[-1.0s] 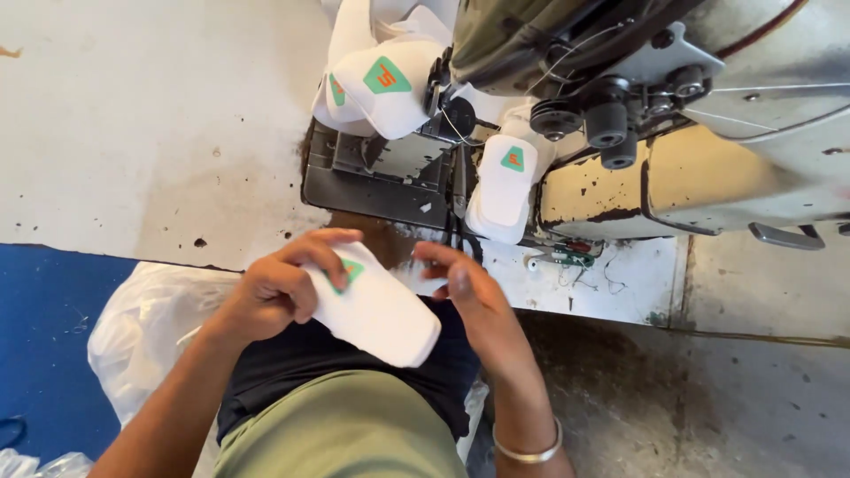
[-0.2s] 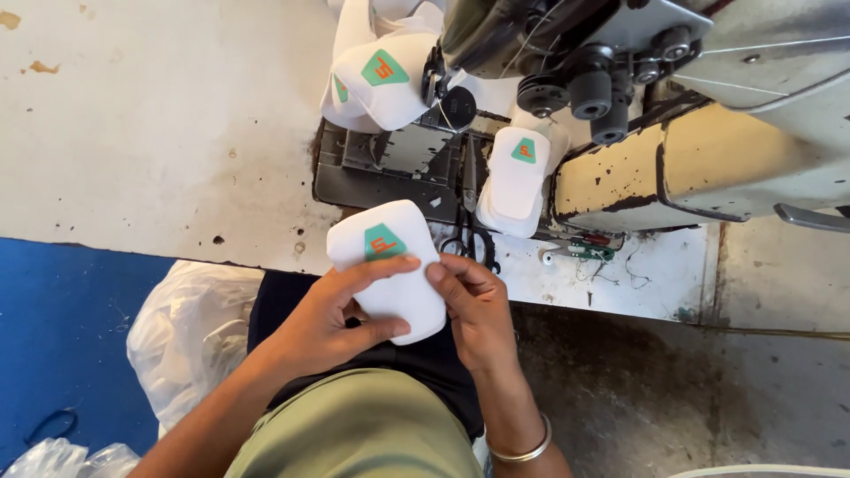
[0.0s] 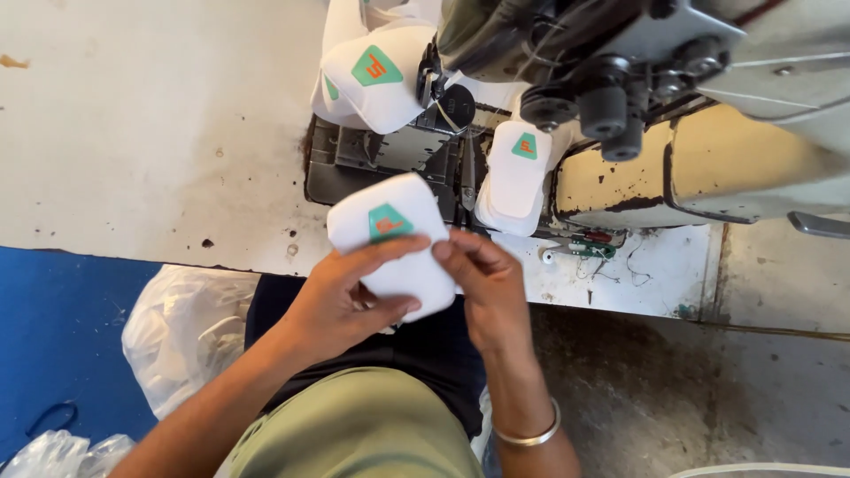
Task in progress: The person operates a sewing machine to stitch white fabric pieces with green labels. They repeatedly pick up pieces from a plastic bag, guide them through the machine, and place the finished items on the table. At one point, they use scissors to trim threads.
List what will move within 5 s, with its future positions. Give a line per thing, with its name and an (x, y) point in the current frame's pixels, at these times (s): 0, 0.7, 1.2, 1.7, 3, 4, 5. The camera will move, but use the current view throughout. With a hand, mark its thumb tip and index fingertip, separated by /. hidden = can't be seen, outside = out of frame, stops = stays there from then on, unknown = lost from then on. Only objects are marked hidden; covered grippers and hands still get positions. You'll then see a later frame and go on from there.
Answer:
white fabric piece with green label: (394, 246) (386, 130) (397, 115) (395, 66) (380, 119) (426, 11) (426, 11)
clear plastic bag of white fabric pieces: (183, 332) (183, 332) (183, 332) (183, 332) (183, 332) (183, 321) outside
left hand: (416, 311)/(426, 247) (401, 169)/(398, 68) (386, 151)/(412, 50) (384, 112)/(421, 23) (394, 131)/(383, 77) (194, 341)/(121, 339) outside
right hand: (446, 250)/(443, 233) (650, 167)/(705, 174) (602, 190)/(643, 191) (432, 118)/(461, 150) (546, 174)/(575, 176) (352, 236)/(359, 220) (216, 380)/(212, 342)

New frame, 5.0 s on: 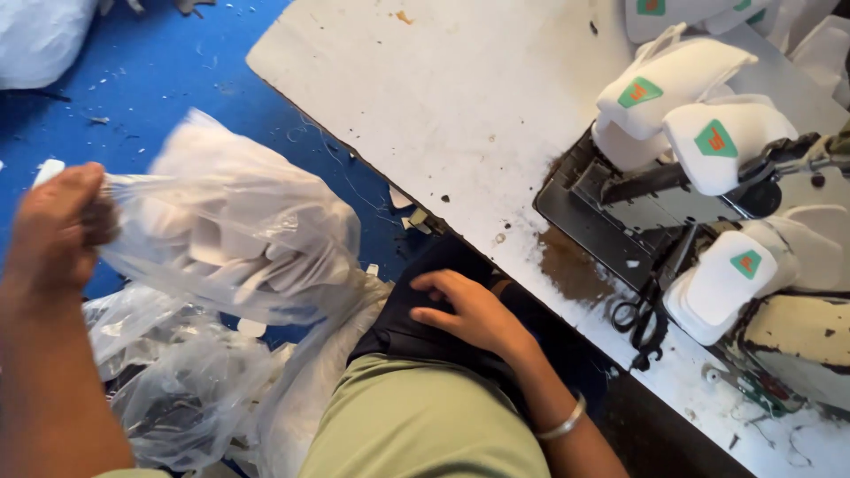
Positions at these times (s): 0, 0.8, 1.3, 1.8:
clear plastic bag of white fabric pieces: (236, 228) (439, 85) outside outside
right hand: (417, 314)/(419, 285) (371, 281)/(553, 163) (543, 206)/(735, 140) (498, 201)/(543, 154)

